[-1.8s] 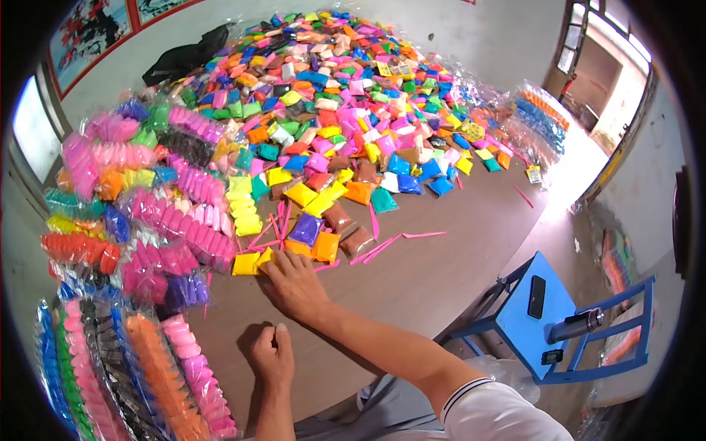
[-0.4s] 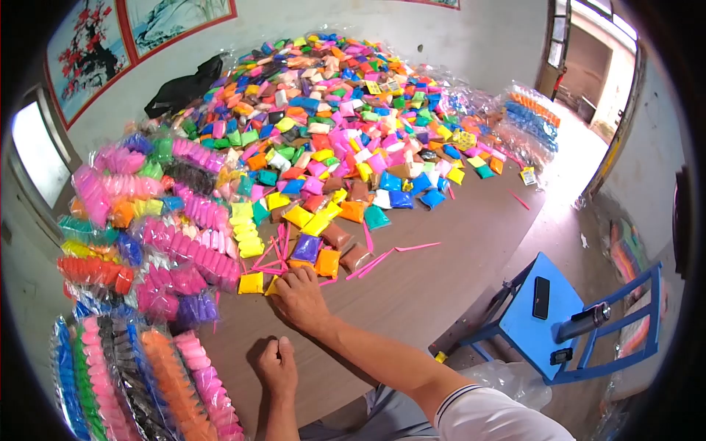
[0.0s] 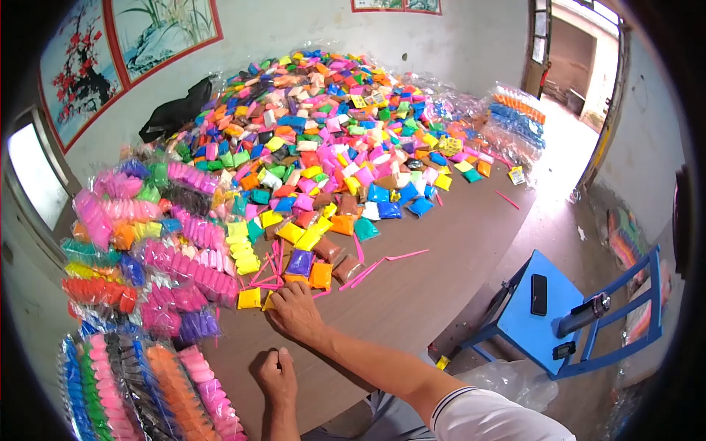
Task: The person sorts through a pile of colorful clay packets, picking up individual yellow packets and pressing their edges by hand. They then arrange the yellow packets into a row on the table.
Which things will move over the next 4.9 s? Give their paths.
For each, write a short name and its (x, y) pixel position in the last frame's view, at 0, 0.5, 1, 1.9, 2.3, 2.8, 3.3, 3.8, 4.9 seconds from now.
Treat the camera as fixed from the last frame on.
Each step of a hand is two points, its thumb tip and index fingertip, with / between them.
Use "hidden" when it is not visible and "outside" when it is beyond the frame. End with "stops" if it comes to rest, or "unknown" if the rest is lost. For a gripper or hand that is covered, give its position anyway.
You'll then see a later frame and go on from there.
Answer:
yellow clay packet: (269, 301) (269, 301) (269, 301) (269, 297) (271, 301) (263, 342) (271, 348) (275, 345) (278, 342)
left hand: (284, 353)/(283, 363) (284, 353)/(285, 362) (284, 353)/(284, 363) (283, 352)/(283, 363) (269, 351)/(283, 363) (263, 351)/(274, 351) (259, 354)/(277, 350) (261, 353)/(278, 356) (277, 353)/(284, 356)
right hand: (272, 312)/(275, 300) (273, 313)/(277, 301) (275, 307)/(279, 299) (269, 309)/(279, 294) (270, 310)/(270, 303) (267, 336)/(268, 341) (270, 347)/(271, 351) (275, 345)/(274, 346) (266, 340)/(272, 345)

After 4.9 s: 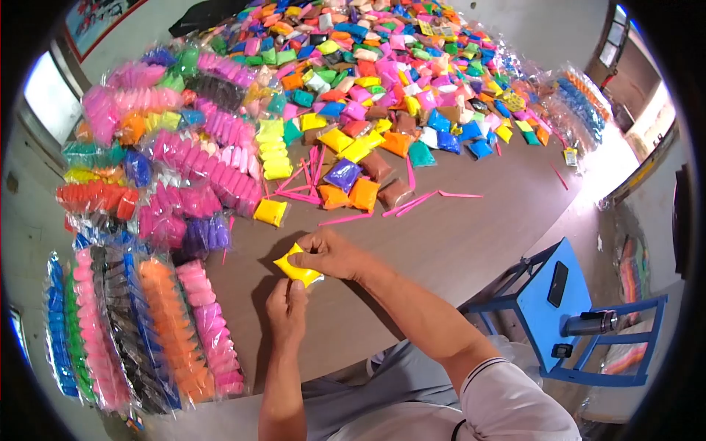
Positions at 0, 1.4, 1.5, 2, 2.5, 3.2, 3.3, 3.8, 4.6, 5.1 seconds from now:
yellow clay packet: (298, 266) (295, 267) (295, 265) (296, 265) (297, 264) (274, 274) (271, 275) (247, 301) (241, 304) (241, 304)
yellow clay packet: (270, 212) (270, 212) (270, 212) (270, 212) (270, 212) (270, 212) (270, 212) (270, 212) (266, 212) (314, 258)
left hand: (298, 282)/(304, 286) (294, 283)/(301, 280) (293, 281)/(302, 280) (291, 281)/(302, 284) (290, 280)/(301, 290) (329, 296)/(323, 298) (334, 301)/(326, 305) (336, 313)/(331, 297) (333, 303)/(325, 308) (294, 290)/(304, 298)
right hand: (289, 263)/(294, 270) (283, 279)/(300, 285) (283, 276)/(300, 283) (286, 276)/(300, 286) (290, 267)/(307, 271) (274, 281)/(281, 272) (269, 283)/(278, 273) (251, 302)/(246, 274) (268, 225)/(269, 207) (325, 257)/(315, 265)

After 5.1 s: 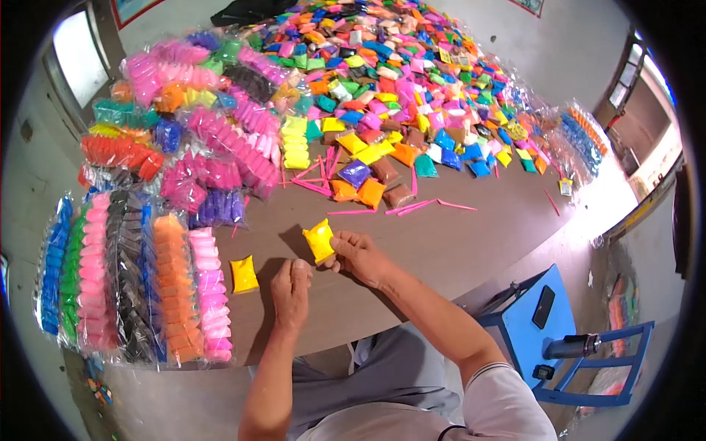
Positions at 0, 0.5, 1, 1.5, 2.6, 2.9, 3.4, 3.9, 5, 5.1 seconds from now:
yellow clay packet: (320, 241) (306, 260) (317, 268) (321, 261) (312, 258) (310, 261) (317, 264) (322, 263) (314, 263) (315, 265)
left hand: (299, 262)/(306, 274) (306, 265)/(308, 261) (313, 268)/(313, 270) (308, 268)/(310, 277) (313, 276)/(311, 278) (318, 276)/(317, 272) (319, 281)/(316, 275) (319, 281)/(313, 285) (322, 284)/(318, 281) (323, 286)/(318, 284)
right hand: (331, 237)/(321, 244) (316, 259)/(312, 260) (322, 250)/(317, 253) (329, 246)/(325, 246) (322, 273)/(324, 269) (319, 270)/(322, 270) (319, 262)/(318, 266) (316, 267)/(316, 258) (313, 273)/(334, 263) (316, 268)/(329, 257)

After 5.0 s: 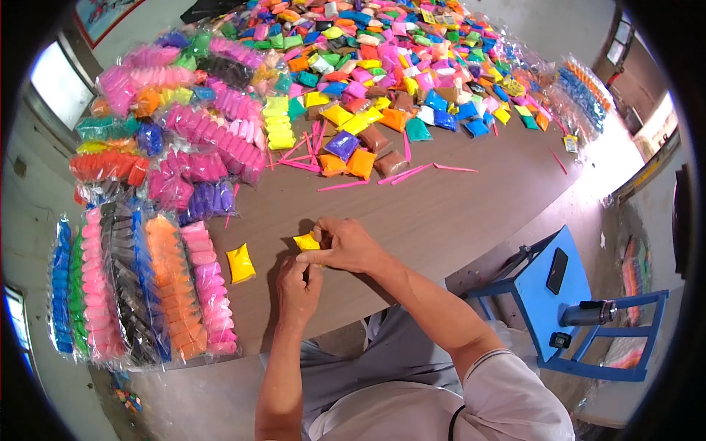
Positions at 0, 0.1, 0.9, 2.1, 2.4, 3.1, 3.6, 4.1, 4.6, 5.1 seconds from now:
yellow clay packet: (308, 244) (309, 246) (309, 249) (306, 257) (307, 258) (303, 260) (304, 264) (309, 263) (308, 261) (313, 235)
left hand: (316, 265)/(312, 262) (317, 267)/(313, 265) (309, 260)/(309, 258) (296, 257)/(302, 262) (294, 258)/(301, 263) (290, 258)/(300, 251) (293, 258)/(302, 255) (295, 258)/(305, 257) (290, 257)/(304, 261) (305, 259)/(307, 265)
right hand: (304, 254)/(325, 242) (307, 249)/(321, 236) (316, 239)/(306, 241) (318, 246)/(318, 248) (309, 245)/(309, 249) (312, 262)/(303, 251) (311, 271)/(307, 255) (312, 254)/(314, 256) (313, 255)/(311, 257) (317, 244)/(308, 234)

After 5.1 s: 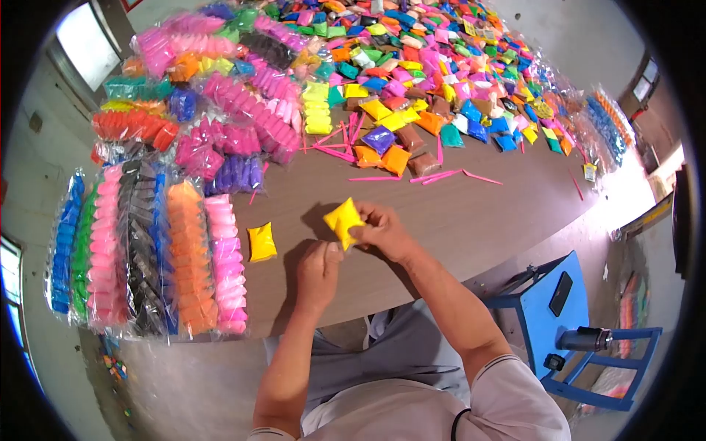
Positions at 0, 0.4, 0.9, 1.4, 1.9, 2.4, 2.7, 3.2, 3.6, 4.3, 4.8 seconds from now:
yellow clay packet: (344, 223) (330, 215) (293, 242) (285, 238) (273, 238) (280, 238) stops
yellow clay packet: (375, 108) (375, 108) (375, 108) (375, 108) (375, 108) (375, 108) (375, 108) (374, 97) (376, 192) (369, 237) (366, 247)
left hand: (333, 246)/(333, 252) (348, 259)/(343, 259) (355, 265)/(346, 267) (357, 270)/(351, 269) (357, 271)/(351, 266) (362, 258)/(350, 269) (373, 249)/(361, 262) (353, 244)/(347, 261) (348, 241)/(352, 255) (368, 256)/(361, 251) (367, 261)/(358, 263)
right hand: (349, 232)/(340, 220) (323, 224)/(329, 209) (304, 242)/(296, 218) (298, 251)/(291, 228) (283, 252)/(289, 233) (391, 202)/(393, 197) (397, 120)/(400, 115) (375, 102)/(375, 103) (383, 188)/(371, 187) (365, 238)/(359, 229) (362, 247)/(355, 245)

